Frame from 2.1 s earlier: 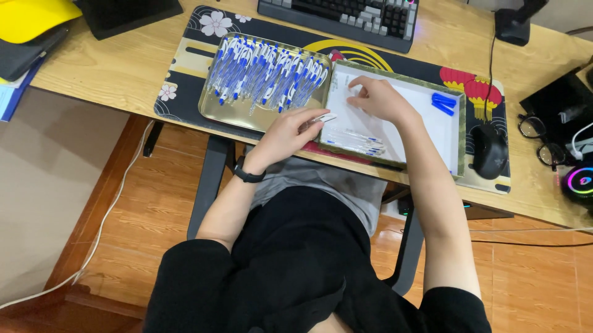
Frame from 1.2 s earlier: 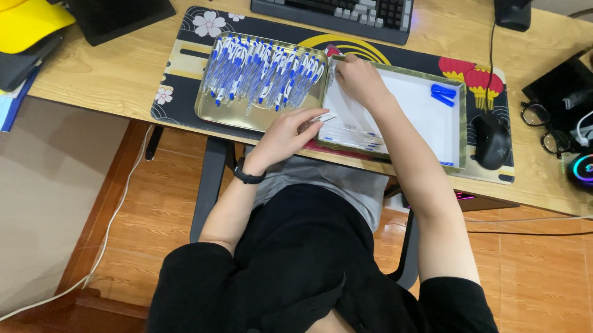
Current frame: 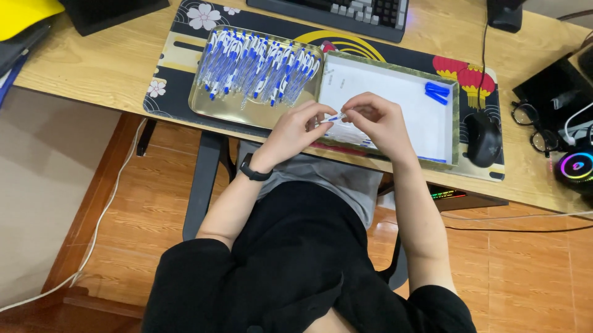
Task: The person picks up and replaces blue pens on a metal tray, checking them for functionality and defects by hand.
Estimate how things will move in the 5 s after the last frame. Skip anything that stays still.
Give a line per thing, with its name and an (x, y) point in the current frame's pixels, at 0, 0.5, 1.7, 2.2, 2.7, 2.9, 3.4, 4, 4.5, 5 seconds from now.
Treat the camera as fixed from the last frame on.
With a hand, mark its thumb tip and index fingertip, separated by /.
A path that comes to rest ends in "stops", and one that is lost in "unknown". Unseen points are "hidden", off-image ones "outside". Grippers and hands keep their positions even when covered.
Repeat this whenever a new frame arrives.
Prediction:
clear pen barrel with white clip: (328, 119) (330, 111) (335, 109) (338, 108) (335, 99) (336, 105) (349, 124) (351, 126) (350, 127) (347, 129)
thin blue ink refill: hidden hidden hidden hidden (418, 155) (418, 153) (410, 126) (391, 128) (377, 128) (372, 130)
left hand: (329, 124)/(335, 114) (334, 116)/(341, 107) (340, 113)/(346, 103) (341, 113)/(346, 104) (342, 104)/(347, 95) (340, 109)/(347, 101) (352, 127)/(370, 116) (353, 132)/(373, 121) (352, 130)/(370, 124) (353, 134)/(365, 128)
right hand: (347, 113)/(343, 106) (356, 110)/(353, 102) (410, 110)/(413, 109) (418, 156)/(412, 155) (414, 155)/(413, 154) (416, 154)/(413, 153) (407, 131)/(403, 123) (389, 131)/(380, 123) (382, 130)/(375, 126) (376, 129)/(373, 131)

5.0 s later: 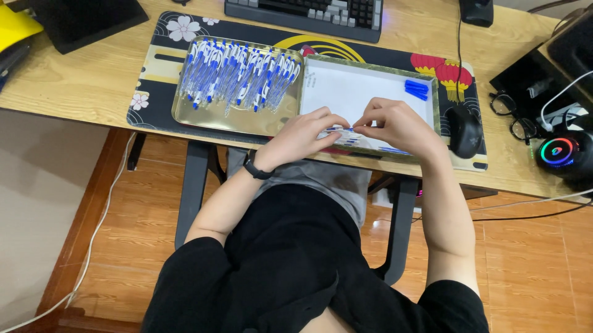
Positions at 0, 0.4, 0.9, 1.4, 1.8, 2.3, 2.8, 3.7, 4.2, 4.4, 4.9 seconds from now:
clear pen barrel with white clip: (331, 130) (326, 126) (316, 120) (322, 127) (321, 130) (318, 123) (323, 129) stops
blue pen plunger: (416, 93) (416, 93) (416, 93) (416, 93) (411, 93) (412, 92) (401, 106) (365, 118) (363, 120) (363, 119) (358, 123)
left hand: (337, 134)/(348, 127) (338, 128)/(343, 124) (331, 121)/(333, 117) (341, 130)/(347, 118) (327, 135)/(339, 125) (329, 130)/(336, 120) (335, 134)/(345, 124) (346, 129)/(352, 126) (347, 123)/(352, 120) stops
right hand: (359, 128)/(356, 130) (351, 129)/(345, 128) (376, 122)/(366, 120) (383, 104)/(372, 98) (413, 98)/(412, 91) (422, 99)/(422, 91) (409, 114)/(405, 104) (365, 118)/(361, 114) (359, 123)/(356, 117) stops

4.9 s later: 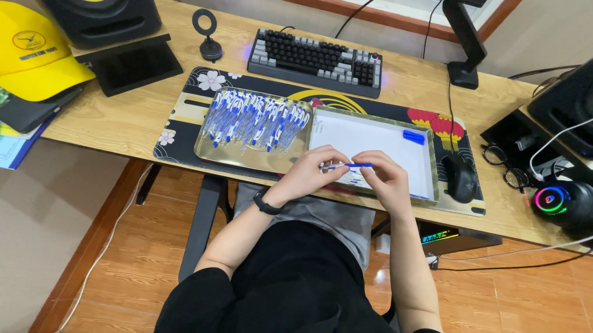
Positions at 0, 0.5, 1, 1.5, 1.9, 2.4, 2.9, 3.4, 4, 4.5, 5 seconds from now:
clear pen barrel with white clip: (330, 166) (332, 168) (340, 171) (308, 171) (307, 168) (303, 172) (306, 163) (314, 166) (313, 171) (309, 181) (310, 177)
blue pen plunger: (359, 166) (357, 165) (355, 167) (317, 147) (309, 143) (315, 146) (320, 150) (326, 153) (320, 155) (317, 155) (313, 156)
black computer mouse: (461, 178) (461, 178) (461, 178) (461, 178) (457, 170) (452, 170) (452, 170) (448, 169) (447, 169) (443, 163) (441, 164)
left hand: (347, 168)/(352, 164) (347, 170)/(350, 164) (353, 177)/(356, 166) (315, 164)/(319, 138) (312, 157)/(312, 140) (309, 159)/(312, 146) (310, 162)/(322, 150) (315, 167)/(325, 160) (316, 175)/(321, 146) (318, 179)/(322, 161) (317, 181)/(319, 144)
right hand: (358, 168)/(356, 162) (365, 168)/(367, 165) (355, 169)/(354, 167) (457, 151)/(468, 143) (447, 168)/(465, 160) (447, 169)/(464, 156) (447, 167)/(465, 158) (441, 168)/(459, 160) (441, 170)/(457, 159) (437, 166)/(450, 147) (432, 164)/(441, 149)

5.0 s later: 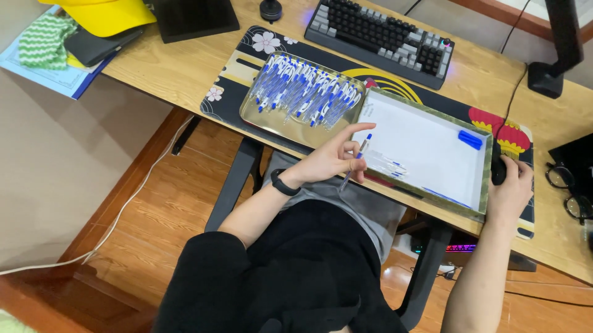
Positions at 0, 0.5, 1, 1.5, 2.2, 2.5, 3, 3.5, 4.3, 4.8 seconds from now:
clear pen barrel with white clip: (358, 159) (322, 123) hidden hidden hidden hidden hidden hidden hidden hidden
black computer mouse: (500, 173) (499, 171) (501, 171) (500, 170) (509, 182) (509, 182) (509, 182) (509, 182) (513, 186) (511, 187)
left hand: (366, 164)/(375, 126) (338, 123)/(339, 121) (324, 79)/(308, 89) (333, 84)/(322, 85) (371, 137)/(377, 129) (375, 153)/(375, 150) (375, 156)/(373, 156) (380, 155)/(379, 156) (378, 151)/(373, 154) (371, 151)/(371, 154)
right hand: (488, 170)/(503, 157) (491, 172)/(504, 157) (493, 173)/(510, 158) (492, 171)/(508, 157) (446, 153)/(441, 142) (388, 158)/(389, 153) (395, 155)/(394, 154) (518, 167)/(521, 158) (503, 189)/(528, 177) (500, 191)/(526, 179)

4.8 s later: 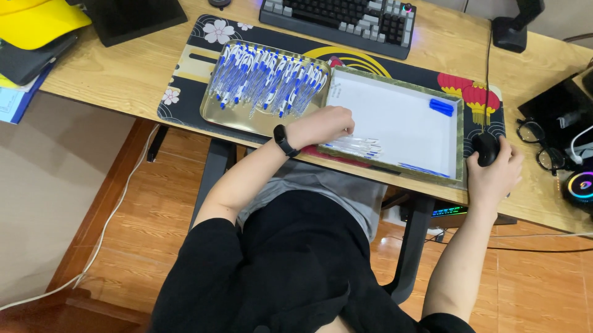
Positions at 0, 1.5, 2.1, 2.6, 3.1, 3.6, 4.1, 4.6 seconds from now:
black computer mouse: (486, 151) (486, 151) (495, 148) (500, 148) (503, 156) stops
clear pen barrel with white clip: hidden (356, 134) (368, 128) (350, 99) (324, 81) (324, 87) (338, 103) (348, 108)
small metal spring: hidden (351, 86) (351, 86) (351, 86) (351, 86) (364, 90) (378, 95) (368, 108)
left hand: (346, 133)/(346, 136) (344, 131)/(342, 129) (360, 133)/(362, 128) (340, 107)/(355, 90) (319, 95)/(322, 77) (321, 94)/(326, 88) (334, 112)/(337, 101) (345, 110)/(351, 104)
right hand: (476, 155)/(500, 140) (477, 154)/(500, 138) (487, 148)/(506, 135) (501, 140)/(516, 132) (370, 104)/(367, 98) (355, 87)/(359, 90) (379, 104)/(377, 94) (374, 110)/(367, 105)

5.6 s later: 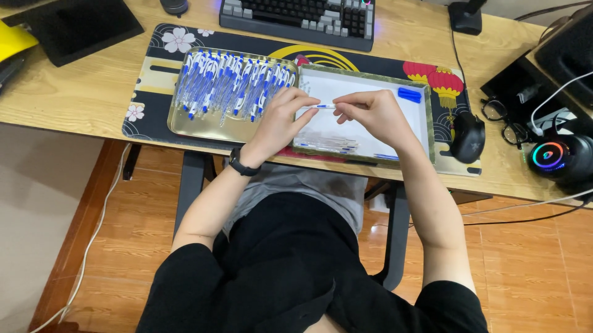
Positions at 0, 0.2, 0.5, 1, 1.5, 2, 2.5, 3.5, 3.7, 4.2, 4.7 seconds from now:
clear pen barrel with white clip: (317, 106) (317, 108) (318, 109) (318, 114) (316, 117) (316, 119) (318, 117) (331, 128) (333, 130) (329, 127) (327, 130)
thin blue ink refill: hidden hidden hidden hidden (402, 156) (400, 156) (401, 157) (356, 126) (355, 128) (358, 123) (355, 129)
left hand: (315, 110)/(318, 105) (315, 112)/(320, 106) (318, 113)/(323, 108) (323, 116)/(330, 110) (318, 121)/(322, 115) (319, 124)/(321, 118) (320, 121)/(322, 116) (329, 131)/(346, 123) (329, 134)/(346, 127) (326, 130)/(343, 124) (330, 134)/(345, 123)
right hand: (340, 108)/(334, 103) (341, 111)/(333, 106) (338, 109)/(334, 108) (336, 117)/(329, 100) (379, 147)/(375, 146) (400, 160)/(397, 157) (397, 161)/(395, 159) (359, 128)/(348, 123) (359, 130)/(348, 126) (361, 124)/(351, 121) (353, 131)/(344, 127)

